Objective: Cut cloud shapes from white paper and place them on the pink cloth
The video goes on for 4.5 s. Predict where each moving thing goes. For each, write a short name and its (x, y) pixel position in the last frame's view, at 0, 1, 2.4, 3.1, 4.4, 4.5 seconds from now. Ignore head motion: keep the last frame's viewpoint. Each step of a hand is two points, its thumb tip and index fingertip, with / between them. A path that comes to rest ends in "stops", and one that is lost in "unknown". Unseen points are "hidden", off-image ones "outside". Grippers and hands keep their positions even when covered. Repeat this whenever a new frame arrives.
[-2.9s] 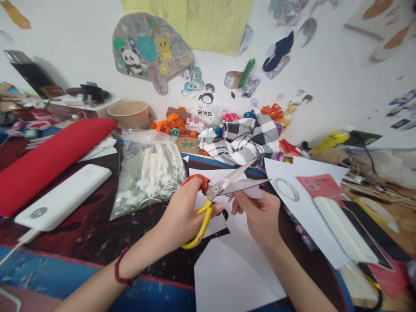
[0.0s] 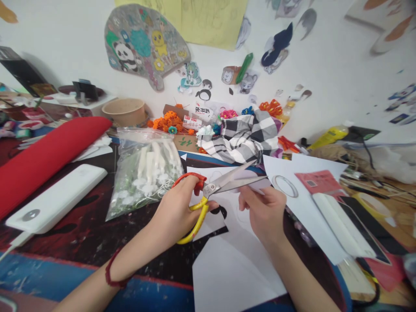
red and yellow handled scissors: (209, 189) (210, 191) (199, 188) (198, 189) (213, 194) (213, 193)
white paper cloud cutout: (250, 179) (251, 178) (228, 189) (227, 190) (247, 182) (247, 182)
left hand: (211, 199)/(200, 194) (213, 199)/(201, 194) (213, 195)/(203, 194) (211, 196)/(199, 195) (218, 207)/(210, 195) (217, 206)/(210, 194)
right hand: (240, 186)/(240, 194) (244, 185)/(246, 194) (226, 193)/(227, 203) (224, 193)/(227, 204) (239, 188)/(239, 189) (238, 188)/(238, 187)

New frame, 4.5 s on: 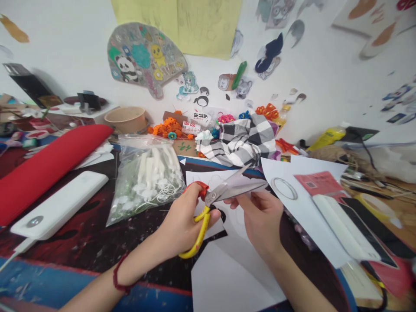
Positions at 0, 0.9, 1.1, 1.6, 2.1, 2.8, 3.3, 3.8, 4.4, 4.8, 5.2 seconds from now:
red and yellow handled scissors: (211, 197) (210, 197) (210, 197) (210, 198) (210, 197) (211, 198) (211, 197) (209, 197) (193, 181) (203, 192) (207, 199)
white paper cloud cutout: (242, 185) (244, 185) (244, 185) (244, 185) (244, 184) (245, 184) (245, 183) (251, 178) (259, 176) (256, 180) (255, 180)
left hand: (214, 210)/(208, 198) (213, 209)/(205, 198) (216, 209)/(206, 199) (216, 208)/(206, 200) (217, 209)/(206, 201) (216, 208)/(206, 201) (215, 209)/(205, 201) (213, 209)/(204, 199) (196, 189)/(185, 181) (209, 205)/(203, 195) (216, 211)/(207, 203)
right hand: (234, 191)/(234, 190) (236, 192)/(235, 191) (236, 192)/(236, 192) (235, 193)/(236, 192) (236, 192)/(236, 191) (238, 191)/(240, 192) (241, 190)/(244, 187) (247, 184)/(253, 182) (250, 181)/(249, 180) (245, 185)/(244, 186) (245, 187)/(244, 180)

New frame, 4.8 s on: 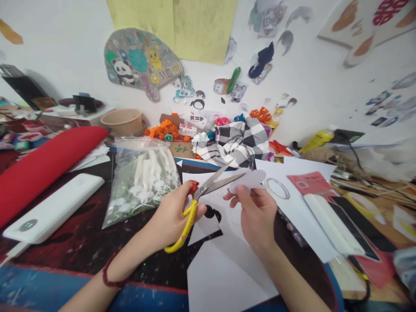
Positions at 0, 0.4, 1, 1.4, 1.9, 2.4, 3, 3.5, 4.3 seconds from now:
red and yellow handled scissors: (198, 193) (203, 199) (205, 200) stops
white paper cloud cutout: (248, 180) (247, 181) (242, 182) stops
left hand: (204, 205)/(199, 196) (211, 210)/(202, 203) (213, 212)/(204, 204) (213, 212)/(204, 203) (214, 211)/(204, 203) (213, 211)/(204, 203) (212, 210)/(203, 202) (212, 211)/(202, 205) (213, 212)/(201, 206)
right hand: (238, 185)/(237, 187) (238, 187)/(237, 181) (232, 191)/(231, 187) (233, 190)/(230, 188) (231, 191)/(229, 188) (229, 190)/(227, 186) (230, 191)/(230, 187) (232, 191)/(231, 187) (233, 189)/(232, 186)

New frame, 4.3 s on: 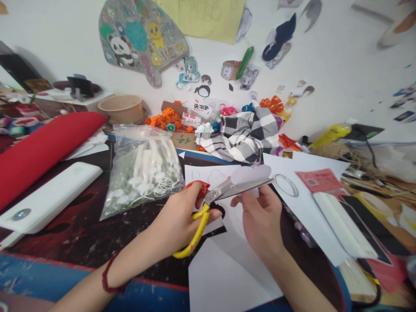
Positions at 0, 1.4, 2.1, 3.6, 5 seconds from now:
red and yellow handled scissors: (210, 197) (188, 183) (185, 185) (210, 182) (216, 189)
white paper cloud cutout: (250, 177) (252, 174) (229, 186) (259, 179) (257, 185)
left hand: (218, 209)/(204, 202) (202, 182)/(203, 192) (206, 191)/(199, 189) (211, 195)/(204, 181) (221, 202)/(210, 190)
right hand: (242, 186)/(242, 182) (238, 182)/(236, 189) (219, 194)/(206, 208) (241, 181)/(244, 173) (236, 187)/(240, 179)

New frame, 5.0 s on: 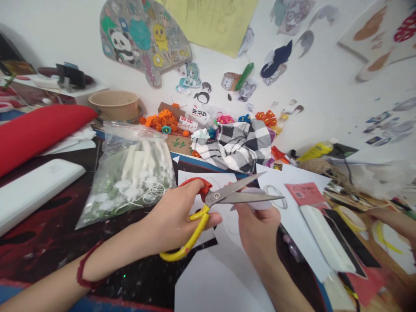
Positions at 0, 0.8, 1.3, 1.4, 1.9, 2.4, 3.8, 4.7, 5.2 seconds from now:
red and yellow handled scissors: (212, 199) (213, 200) (213, 199) (213, 199) (212, 200) (212, 200) (200, 184) (191, 181) (195, 183)
white paper cloud cutout: (254, 198) (255, 199) (255, 199) (255, 199) (256, 200) (257, 200) (258, 193) (232, 194) (227, 192)
left hand: (217, 214)/(205, 200) (218, 215)/(204, 201) (221, 215)/(205, 202) (221, 215)/(204, 202) (220, 214)/(203, 202) (217, 215)/(202, 202) (202, 201)/(193, 187) (212, 195)/(201, 190) (216, 199)/(205, 194)
right hand: (233, 199)/(237, 191) (235, 199)/(238, 197) (235, 198)/(239, 194) (235, 198)/(240, 195) (235, 200)/(240, 196) (235, 201)/(240, 196) (243, 193)/(242, 188) (221, 198)/(221, 202) (218, 198)/(220, 208)

